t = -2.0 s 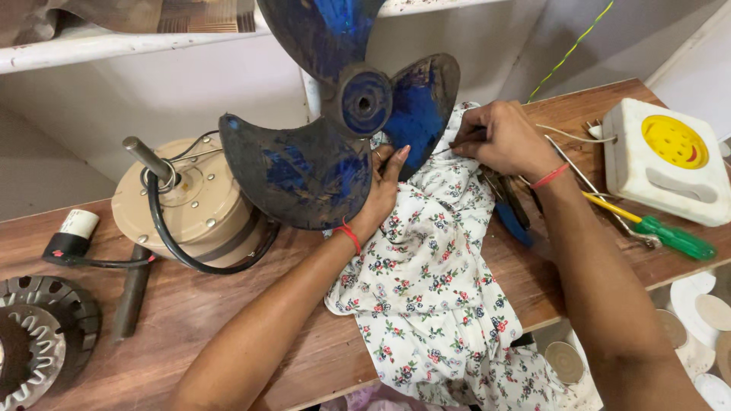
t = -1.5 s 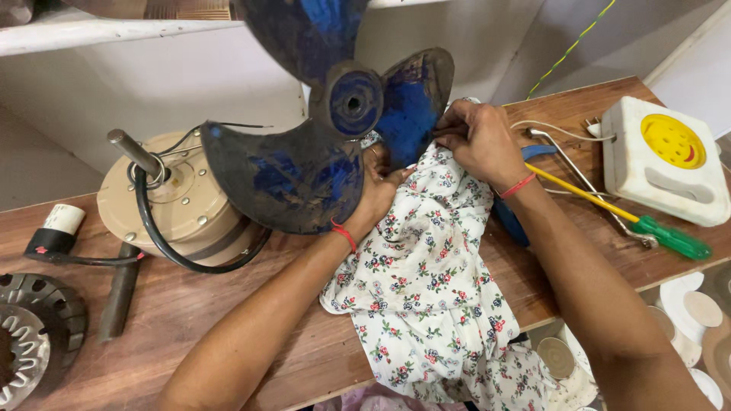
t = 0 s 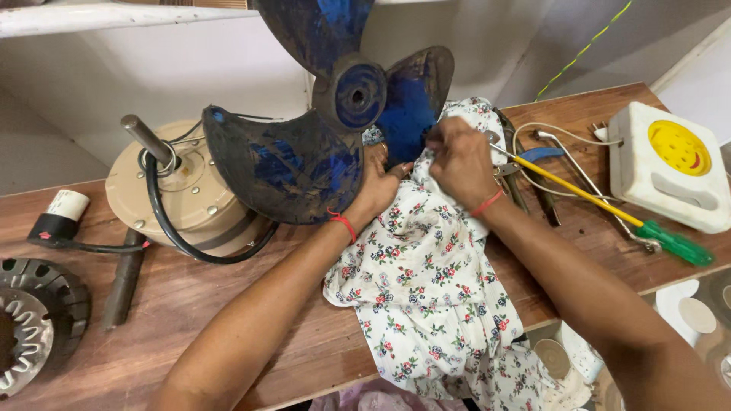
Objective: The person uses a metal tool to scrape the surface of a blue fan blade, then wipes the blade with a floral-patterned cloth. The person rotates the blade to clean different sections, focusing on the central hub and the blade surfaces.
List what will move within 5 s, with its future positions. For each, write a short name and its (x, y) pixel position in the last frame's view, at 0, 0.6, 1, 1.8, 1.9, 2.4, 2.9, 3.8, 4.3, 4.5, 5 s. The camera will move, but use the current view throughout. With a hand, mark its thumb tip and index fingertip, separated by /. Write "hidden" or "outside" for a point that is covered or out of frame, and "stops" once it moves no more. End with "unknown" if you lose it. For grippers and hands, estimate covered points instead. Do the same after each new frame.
blue three-blade fan propeller: (349, 99) (350, 101) (349, 99) (352, 100) (351, 103) (350, 96) (358, 71) (337, 111) stops
small flat dark scraper: (432, 137) (424, 153) (436, 136) (438, 131) (418, 162) (429, 148) (429, 158) (428, 140) (422, 134) (411, 148) (406, 150)
left hand: (408, 163)/(401, 158) (411, 163)/(410, 156) (410, 164)/(396, 158) (411, 168)/(409, 159) (411, 166)/(406, 161) (402, 128)/(402, 160) (411, 111)/(411, 127) (373, 105)/(386, 128) (376, 115)/(389, 146) (375, 115)/(389, 144) (374, 113)/(389, 106)
right hand: (441, 145)/(433, 138) (440, 152)/(430, 144) (437, 138)/(435, 136) (436, 148)/(430, 142) (431, 155)/(425, 149) (434, 148)/(432, 141) (425, 170)/(428, 162) (423, 144)/(423, 136) (424, 144)/(420, 139) (419, 154)/(413, 147) (416, 154)/(412, 146)

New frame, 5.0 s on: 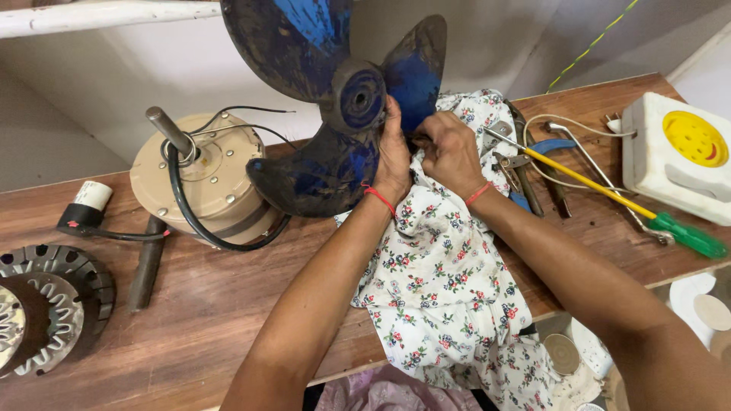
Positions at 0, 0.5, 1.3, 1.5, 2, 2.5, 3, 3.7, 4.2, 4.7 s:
small flat dark scraper: (419, 138) (419, 131) (432, 132) (420, 148) (419, 142) (427, 150) (436, 128) (425, 150) (423, 144) (423, 137)

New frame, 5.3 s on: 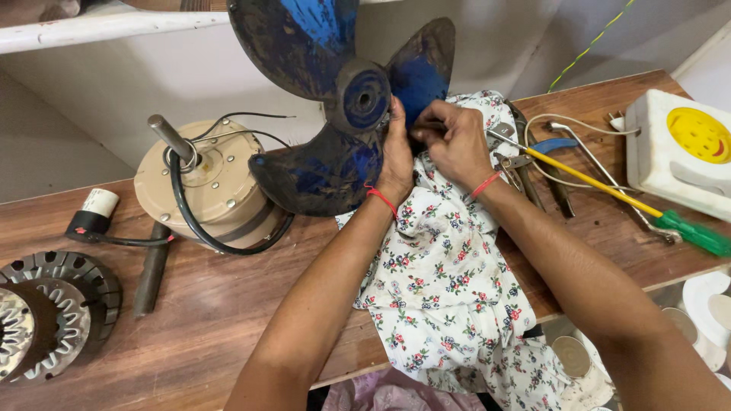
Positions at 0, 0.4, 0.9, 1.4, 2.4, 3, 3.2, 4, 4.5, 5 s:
small flat dark scraper: (427, 128) (425, 134) (418, 129) (426, 131) (416, 131) (426, 132) (429, 136) (428, 133) (468, 131) (458, 115)
right hand: (428, 126)/(425, 119) (430, 138)/(420, 127) (423, 128)/(424, 122) (430, 128)/(427, 123) (428, 131)/(422, 124) (435, 131)/(431, 123) (433, 136)/(431, 128) (426, 133)/(429, 128) (459, 152)/(456, 145) (448, 130)/(442, 104)

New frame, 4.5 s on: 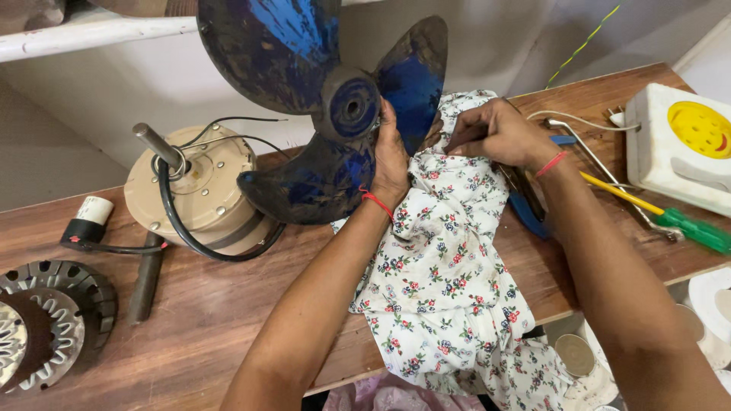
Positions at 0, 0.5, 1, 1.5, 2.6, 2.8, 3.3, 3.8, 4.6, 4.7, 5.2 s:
small flat dark scraper: (461, 137) (452, 121) (427, 127) (423, 134) (416, 133) (418, 139) (422, 132) (423, 125) (425, 123) (419, 143) (420, 143)
left hand: (382, 104)/(404, 95) (389, 104)/(402, 99) (386, 105)/(390, 94) (383, 106)/(387, 94) (383, 106)/(393, 96) (383, 104)/(397, 98) (383, 106)/(389, 97) (383, 108)/(389, 97) (383, 105)/(390, 93) stops
right hand: (454, 158)/(450, 150) (442, 136)/(435, 110) (424, 131)/(420, 122) (425, 136)/(427, 129) (429, 139)/(424, 129) (429, 139)/(423, 130) (425, 134)/(426, 130) (426, 132)/(426, 126) (432, 131)/(431, 124) (431, 142)/(422, 134) (427, 142)/(421, 133)

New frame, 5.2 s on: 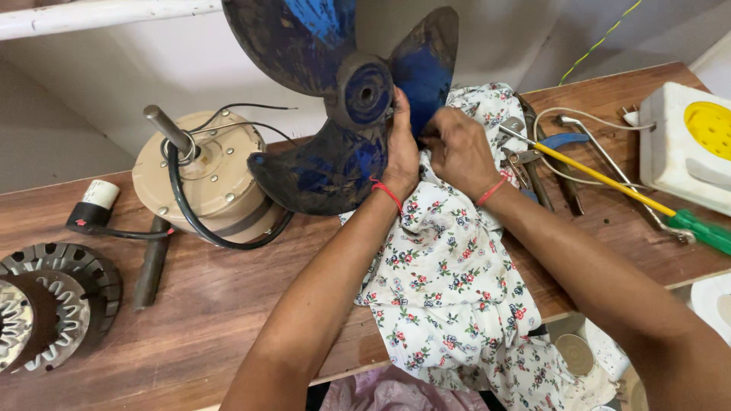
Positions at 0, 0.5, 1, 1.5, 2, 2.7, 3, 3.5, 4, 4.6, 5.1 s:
small flat dark scraper: (427, 135) (429, 113) (429, 136) (427, 142) (435, 120) (427, 129) (431, 120) (423, 129) (420, 137) (420, 137) (453, 96)
right hand: (434, 134)/(429, 124) (440, 124)/(437, 115) (434, 139)/(435, 131) (438, 147)/(431, 142) (440, 126)/(442, 124) (437, 135)/(435, 131) (441, 130)/(441, 125) (437, 137)/(434, 129) (436, 139)/(430, 131) (433, 137)/(428, 130) (445, 99)/(454, 94)

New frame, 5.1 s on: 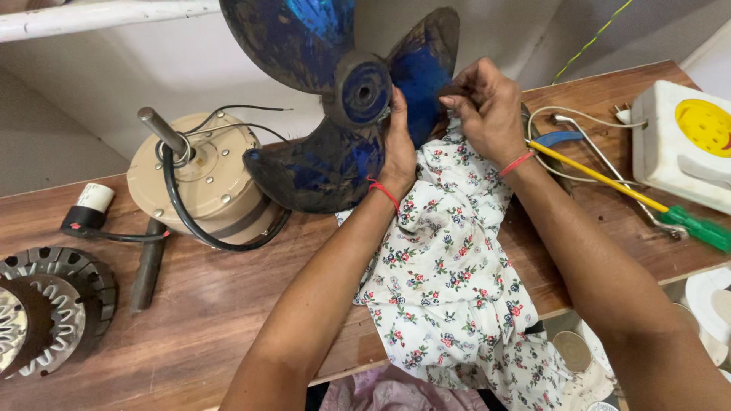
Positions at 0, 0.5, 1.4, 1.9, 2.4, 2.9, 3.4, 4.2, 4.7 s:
blue three-blade fan propeller: (359, 95) (359, 97) (359, 95) (367, 93) (407, 33) (446, 36) (446, 41) (450, 44) (459, 36)
small flat dark scraper: (451, 94) (427, 130) (430, 124) (469, 115) (481, 94) (477, 110) (457, 111) (435, 117) (453, 101)
left hand: (393, 94)/(394, 83) (393, 94)/(398, 81) (394, 95)/(402, 85) (426, 100)/(412, 120) (396, 114)/(381, 91) (392, 107)/(369, 70) (438, 181)/(408, 201) (400, 123)/(339, 111) (401, 123)/(387, 129)
right hand: (442, 97)/(451, 91) (443, 134)/(435, 125) (442, 131)/(439, 124) (465, 115)/(468, 106) (478, 97)/(480, 91) (482, 116)/(482, 104) (449, 119)/(453, 107) (441, 123)/(445, 94) (464, 117)/(460, 102)

